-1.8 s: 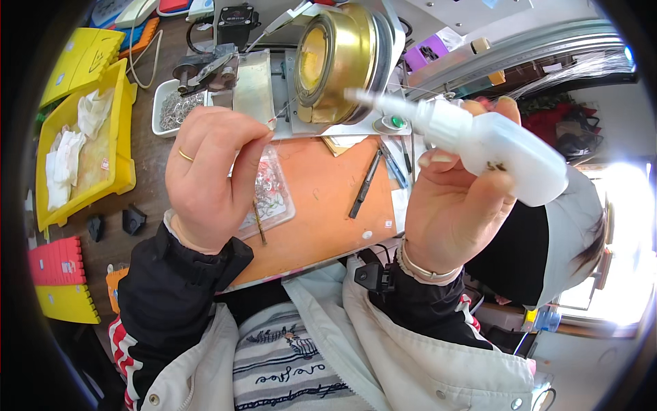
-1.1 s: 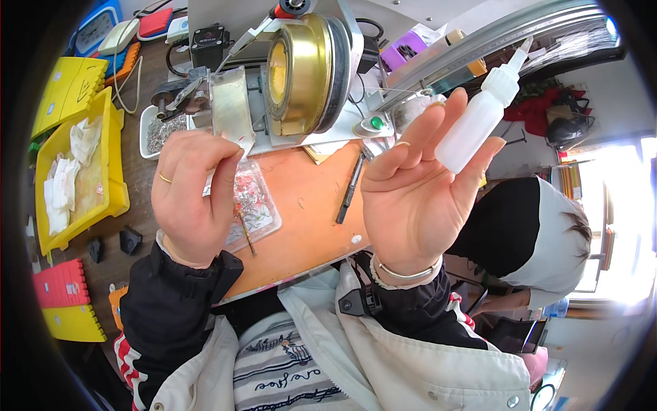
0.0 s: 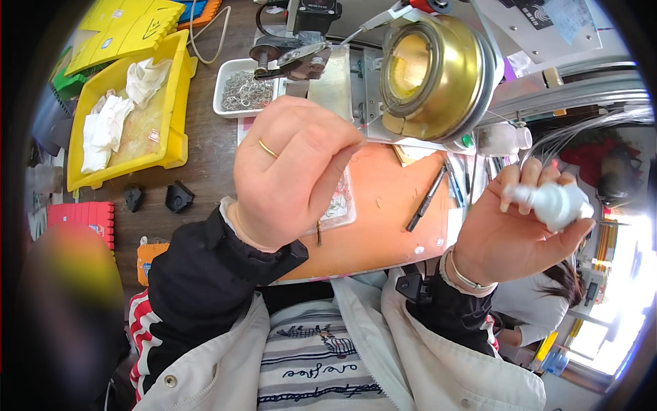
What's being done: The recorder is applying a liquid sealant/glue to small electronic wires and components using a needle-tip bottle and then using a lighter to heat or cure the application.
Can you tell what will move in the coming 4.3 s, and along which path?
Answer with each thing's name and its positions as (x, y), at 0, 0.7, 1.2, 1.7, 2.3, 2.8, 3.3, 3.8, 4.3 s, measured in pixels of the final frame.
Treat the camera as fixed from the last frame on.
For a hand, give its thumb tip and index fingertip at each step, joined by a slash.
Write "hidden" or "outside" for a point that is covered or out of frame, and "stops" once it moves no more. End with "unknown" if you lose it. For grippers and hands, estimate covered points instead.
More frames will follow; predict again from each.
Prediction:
white needle-tip glue bottle: (556, 203) (502, 197) (498, 202) (499, 204) (510, 181) (428, 207) (328, 184) (335, 195) (333, 191)
small red-wrapped wire hook with clear line: (366, 139) (371, 148) (372, 148) hidden hidden (340, 117) (343, 116) (340, 116) (334, 118)
left hand: (336, 139)/(350, 135) (349, 166)/(360, 153) (374, 175)/(361, 151) unknown
right hand: (591, 224)/(570, 176) (542, 248)/(520, 175) (543, 242)/(515, 179) (546, 246)/(515, 186) (548, 237)/(532, 169) (388, 249)/(425, 201) (316, 212)/(337, 184) (533, 178)/(529, 174) (508, 149)/(507, 149)

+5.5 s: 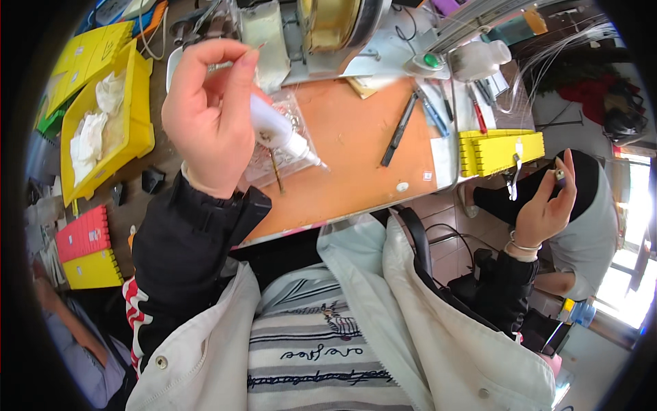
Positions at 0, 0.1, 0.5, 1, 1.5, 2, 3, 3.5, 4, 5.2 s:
white needle-tip glue bottle: (274, 127) (271, 130) (271, 133) (276, 137) (274, 136) (276, 137) (279, 137) stops
purple lighter: (558, 179) (534, 169) (413, 190) (369, 205) stops
left hand: (252, 63)/(246, 54) (246, 62)/(241, 53) (236, 60)/(233, 53) (238, 54)/(230, 51) (244, 55)/(236, 50) (245, 54)/(237, 51) (247, 48)/(244, 46) stops
right hand: (548, 166)/(557, 155) (529, 165)/(539, 151) (407, 197)/(398, 185) (372, 177)/(361, 224) (359, 182)/(353, 224) (360, 182)/(359, 224) (361, 181)/(357, 224) (362, 182)/(359, 227) stops

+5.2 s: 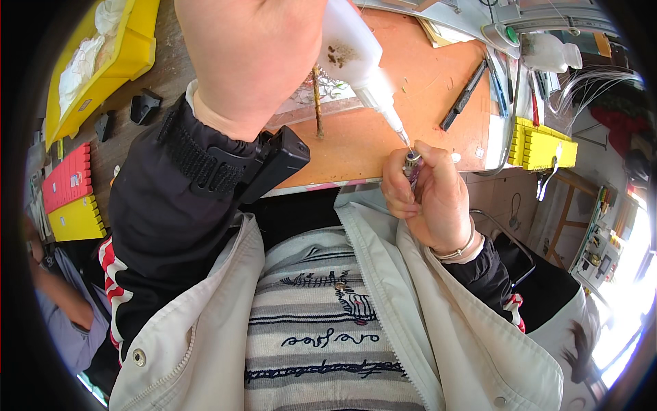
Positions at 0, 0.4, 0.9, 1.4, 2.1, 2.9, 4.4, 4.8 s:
white needle-tip glue bottle: (354, 55) (355, 54) (354, 54) (355, 52) (592, 75) (619, 107) (557, 85) (560, 88)
purple lighter: (413, 169) (413, 165) (517, 106) (513, 95) (506, 80) stops
left hand: outside outside outside outside outside outside (350, 6)/outside outside
right hand: (419, 140)/(410, 193) (424, 134)/(406, 191) (534, 102)/(513, 83) (458, 68)/(445, 36) (614, 87)/(587, 50) (640, 148)/(623, 76) (576, 150)/(590, 75) (587, 160)/(588, 69)

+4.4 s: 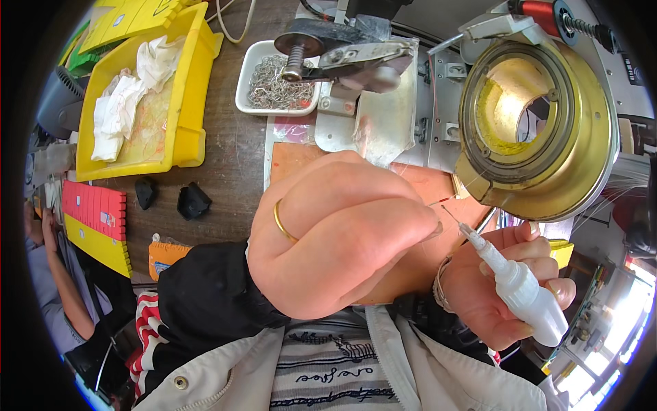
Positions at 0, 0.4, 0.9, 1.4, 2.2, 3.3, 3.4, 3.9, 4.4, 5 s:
white needle-tip glue bottle: (526, 296) (527, 296) (499, 255) (469, 239) (532, 289) (539, 304) (547, 307) (614, 307) (609, 193) (597, 185)
slim black cutting blade: (485, 220) (485, 220) (485, 220) (485, 220) (485, 220) (485, 220) (485, 220) (485, 220) (485, 220) (467, 233)
small red-wrapped wire hook with clear line: (438, 202) (438, 199) (428, 185) (418, 179) (439, 195) (439, 198) hidden hidden hidden (403, 158)
left hand: (395, 220)/(426, 218) (399, 215)/(424, 213) (400, 205)/(422, 198) (380, 191)/(394, 183) (394, 212)/(422, 210) (405, 219)/(428, 216) (399, 207)/(421, 204) (358, 163)/(364, 166) (359, 156)/(365, 153) (385, 163)/(393, 167)
right hand: (514, 343)/(558, 290) (523, 346)/(556, 290) (478, 265)/(478, 229) (439, 235)/(459, 217) (528, 341)/(566, 277) (536, 339)/(567, 289) (539, 330)/(556, 289) (610, 305)/(616, 282) (602, 183)/(597, 186) (464, 228)/(477, 219)

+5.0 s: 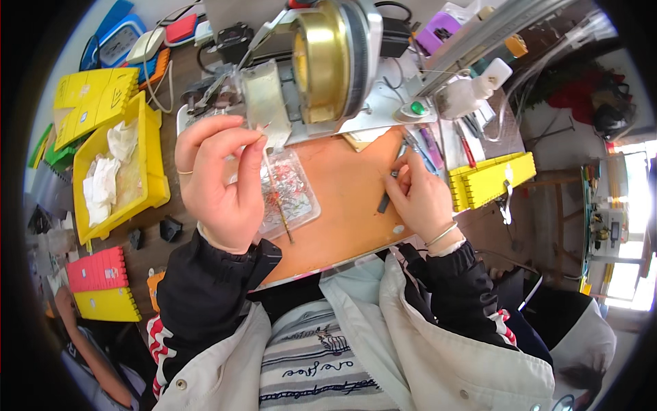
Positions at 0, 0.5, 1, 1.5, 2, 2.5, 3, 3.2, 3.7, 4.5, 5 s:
slim black cutting blade: (392, 180) (445, 163) (335, 159) (326, 163) (346, 173) (405, 188) (384, 182) stops
small red-wrapped wire hook with clear line: (263, 128) (279, 132) (287, 131) (282, 135) (290, 144) (269, 127) (246, 29) (267, 38) (335, 80) (462, 195) (262, 127)
left hand: (258, 138)/(254, 134) (269, 145)/(265, 138) (275, 152)/(269, 144) (277, 154)/(267, 142) (282, 157)/(274, 148) (261, 137)/(259, 130) (236, 34)/(229, 31) (281, 63)/(278, 54) (278, 69)/(277, 48) (432, 193)/(455, 181) (245, 145)/(242, 136)
right hand: (392, 180)/(400, 167) (490, 198)/(469, 176) (393, 223)/(378, 217) (357, 216)/(358, 211) (402, 191)/(391, 220) (405, 195)/(400, 174) (425, 99)/(428, 67) (389, 76)/(383, 62) (365, 78)/(365, 75) (467, 202)/(468, 190) (455, 105)/(460, 80)

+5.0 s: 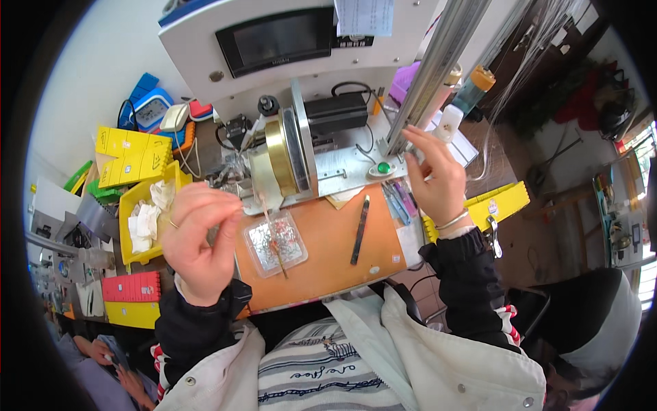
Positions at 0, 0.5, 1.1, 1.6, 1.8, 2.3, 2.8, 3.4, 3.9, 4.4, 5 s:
small red-wrapped wire hook with clear line: (243, 206) (246, 213) (253, 217) (279, 213) (282, 213) (311, 227) (345, 244) (361, 241) (290, 232) (381, 275) (456, 314)
small yellow-green wire piece: hidden hidden hidden hidden hidden (449, 14) (372, 224) (371, 234) (286, 224) (372, 263) (448, 306)
left hand: (236, 214)/(232, 211) (239, 215)/(237, 218) (247, 217)/(245, 219) (270, 216)/(268, 217) (274, 215)/(272, 217) (283, 232)/(286, 228) (320, 250)/(324, 239) (338, 246)/(344, 236) (272, 233)/(277, 230) (368, 268)/(373, 269) (450, 311)/(459, 310)
right hand: (409, 160)/(409, 137) (549, 23)/outside unknown

